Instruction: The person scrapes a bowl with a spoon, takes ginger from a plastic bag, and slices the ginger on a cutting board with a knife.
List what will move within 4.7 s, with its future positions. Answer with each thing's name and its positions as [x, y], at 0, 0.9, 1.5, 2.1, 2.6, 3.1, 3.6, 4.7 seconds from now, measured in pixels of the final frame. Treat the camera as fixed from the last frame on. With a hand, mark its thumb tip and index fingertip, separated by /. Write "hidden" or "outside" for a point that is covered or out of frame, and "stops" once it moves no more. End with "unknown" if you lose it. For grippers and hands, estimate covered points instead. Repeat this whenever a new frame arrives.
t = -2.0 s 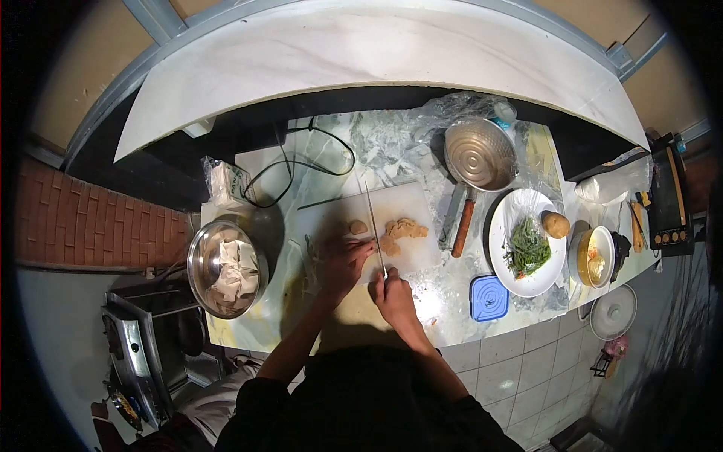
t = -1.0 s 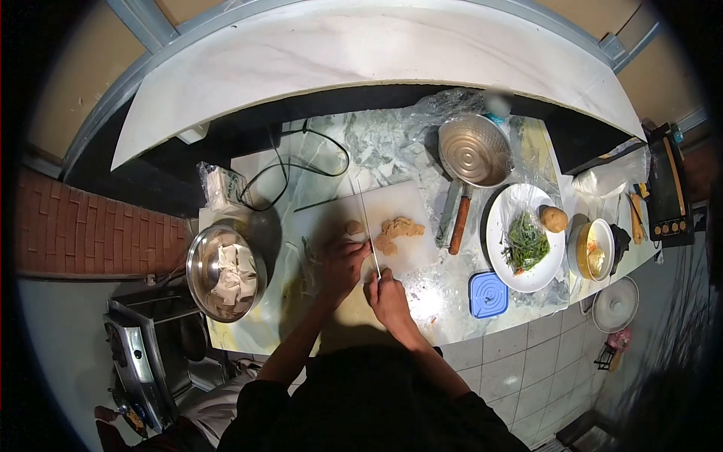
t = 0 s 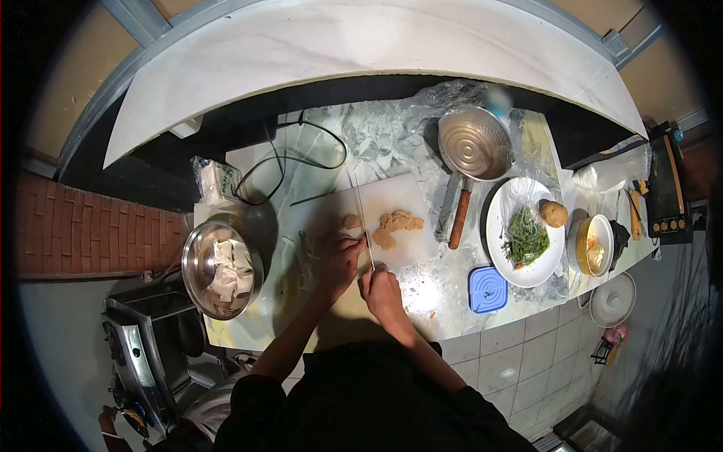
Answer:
long steel kitchen knife: [366, 234] [365, 232] [366, 233] [372, 224] [375, 228] [376, 228] [378, 222] [393, 223]
left hand: [360, 249]/[365, 242] [359, 245]/[364, 239] [359, 245]/[361, 239] [367, 254]/[372, 240] [371, 233]/[372, 221] [372, 238]/[374, 224] [377, 246]/[370, 217] [376, 238]/[378, 225]
right hand: [369, 270]/[373, 275] [368, 266]/[376, 272] [372, 268]/[380, 276] [378, 265]/[384, 269] [381, 265]/[390, 268] [383, 264]/[391, 269] [385, 263]/[390, 266] [394, 256]/[399, 266]

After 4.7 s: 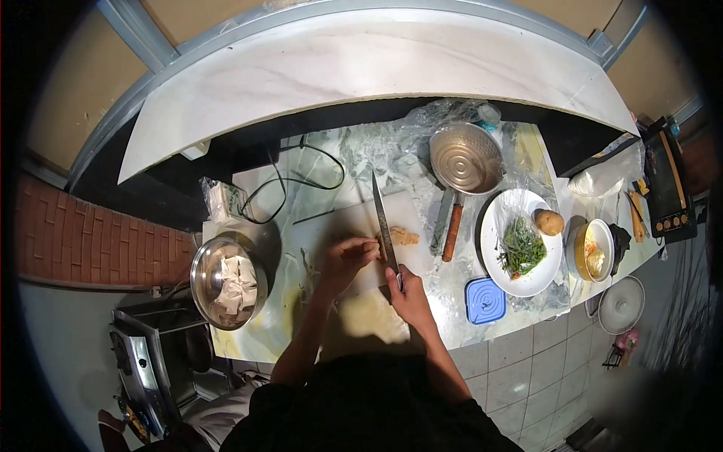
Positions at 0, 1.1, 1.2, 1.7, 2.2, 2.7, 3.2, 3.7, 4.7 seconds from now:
long steel kitchen knife: [387, 238] [379, 241] [377, 243] [369, 252] [368, 254] [344, 269] [354, 261] [383, 241] [367, 249]
small ginger chunk: [373, 250] [371, 268] [370, 268] [367, 272] [368, 276] [377, 283] [375, 283] [378, 276] [369, 275]
left hand: [371, 253]/[373, 241] [368, 270]/[371, 257] [369, 269]/[371, 258] [372, 278]/[372, 266] [376, 283]/[371, 275] [365, 286]/[365, 273] [371, 276]/[376, 281] [366, 279]/[381, 262] [348, 272]/[376, 257]
right hand: [389, 269]/[394, 279] [385, 289]/[393, 296] [384, 290]/[393, 296] [382, 295]/[390, 299] [381, 300]/[390, 302] [384, 305]/[393, 299] [379, 309]/[390, 298] [389, 297]/[391, 297] [380, 299]/[385, 288]

